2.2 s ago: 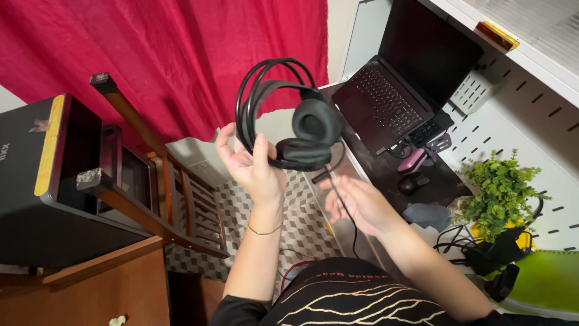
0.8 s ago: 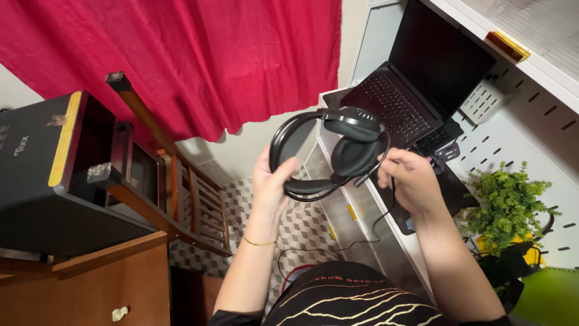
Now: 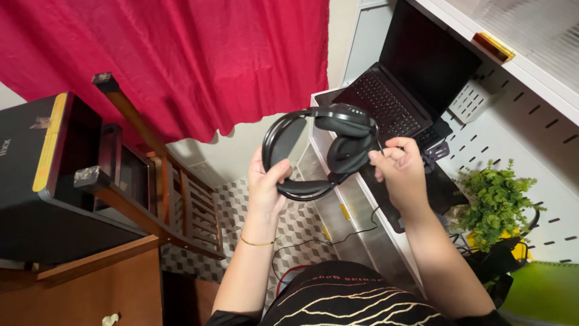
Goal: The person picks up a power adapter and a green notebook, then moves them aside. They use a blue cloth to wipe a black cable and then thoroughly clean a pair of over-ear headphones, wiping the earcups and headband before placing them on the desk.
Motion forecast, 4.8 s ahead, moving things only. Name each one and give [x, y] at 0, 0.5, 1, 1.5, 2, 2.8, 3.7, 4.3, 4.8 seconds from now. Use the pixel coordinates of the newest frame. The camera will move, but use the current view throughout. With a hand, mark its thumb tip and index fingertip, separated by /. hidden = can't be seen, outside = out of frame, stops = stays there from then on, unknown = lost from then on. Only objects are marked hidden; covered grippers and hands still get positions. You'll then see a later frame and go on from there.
black over-ear headphones with cable: [321, 149] [282, 139] [313, 124] [357, 194] [347, 193] [318, 169] [323, 141] [342, 169] [349, 190]
left hand: [287, 162]/[278, 145] [258, 157]/[244, 152] [262, 153]/[263, 166] [299, 185]/[315, 152] [308, 188]/[317, 163] [291, 172]/[281, 161] [281, 157]/[274, 144] [281, 180]/[287, 151] [287, 198]/[301, 159]
right hand: [374, 156]/[387, 146] [395, 173]/[377, 163] [336, 188]/[331, 202] [345, 195]/[344, 189] [356, 165]/[341, 160] [375, 148]/[364, 142] [351, 194]/[345, 193] [352, 200]/[345, 190] [354, 191]/[348, 188]

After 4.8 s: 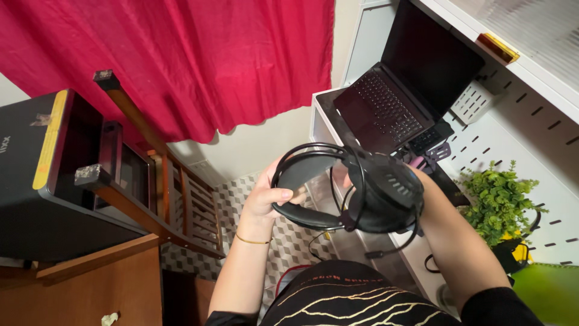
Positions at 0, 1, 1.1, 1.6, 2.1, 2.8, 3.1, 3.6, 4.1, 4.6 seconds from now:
black over-ear headphones with cable: [351, 189] [343, 192] [341, 191] [336, 174] [340, 158] [362, 139] [373, 136] [395, 123] [411, 117] [415, 127]
left hand: [288, 196]/[303, 157] [296, 199]/[307, 164] [298, 198]/[307, 165] [320, 185]/[315, 169] [324, 170]/[317, 158] [335, 141]/[323, 132] [332, 129]/[324, 128] [339, 117]/[335, 115] [348, 112]/[347, 103] [345, 112]/[358, 93]
right hand: [356, 190]/[350, 188] [360, 162]/[353, 157] [358, 159]/[352, 155] [365, 142]/[360, 140] [390, 143]/[379, 137] [402, 166]/[391, 164] [389, 176]/[378, 174] [406, 175]/[393, 173] [416, 179]/[403, 173] [402, 169]/[397, 162]

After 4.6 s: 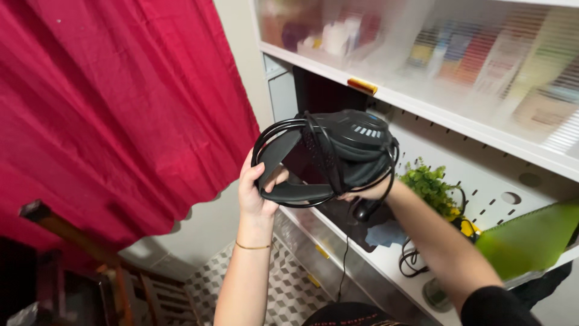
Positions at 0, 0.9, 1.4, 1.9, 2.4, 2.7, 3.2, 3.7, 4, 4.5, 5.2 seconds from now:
black over-ear headphones with cable: [327, 157] [316, 192] [304, 199] [287, 206] [278, 186] [276, 181] [273, 182] [267, 161] [277, 159] [283, 159] [283, 204]
left hand: [261, 167]/[266, 148] [258, 190]/[265, 168] [268, 194]/[273, 184] [266, 199]/[267, 196] [256, 190]/[253, 193] [261, 194]/[256, 198] [259, 191]/[256, 192] [231, 180]/[226, 181] [227, 182]/[226, 177] [217, 184]/[216, 179] [196, 211]/[206, 185]
right hand: [338, 193]/[333, 187] [324, 165]/[320, 167] [315, 169]/[313, 170] [320, 149]/[313, 154] [319, 168]/[307, 163] [313, 171]/[301, 156] [306, 171]/[294, 156] [308, 199]/[297, 183] [314, 201]/[301, 196] [314, 209]/[305, 211] [334, 190]/[329, 195]

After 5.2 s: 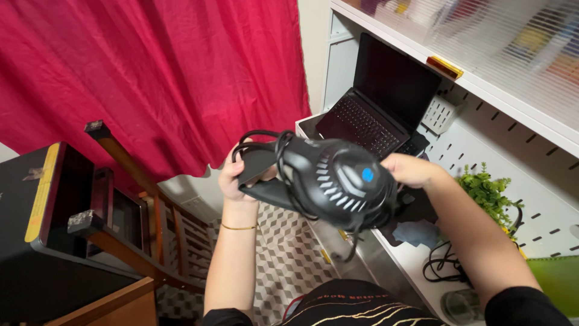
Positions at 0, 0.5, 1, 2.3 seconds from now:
black over-ear headphones with cable: [321, 179] [343, 207] [333, 201] [320, 166]
left hand: [241, 166]/[254, 143] [284, 179]/[300, 164] [298, 170]/[305, 172] [298, 149]/[295, 161]
right hand: [374, 178]/[367, 181] [365, 146]/[362, 147] [363, 155]/[358, 161] [361, 150]/[354, 147]

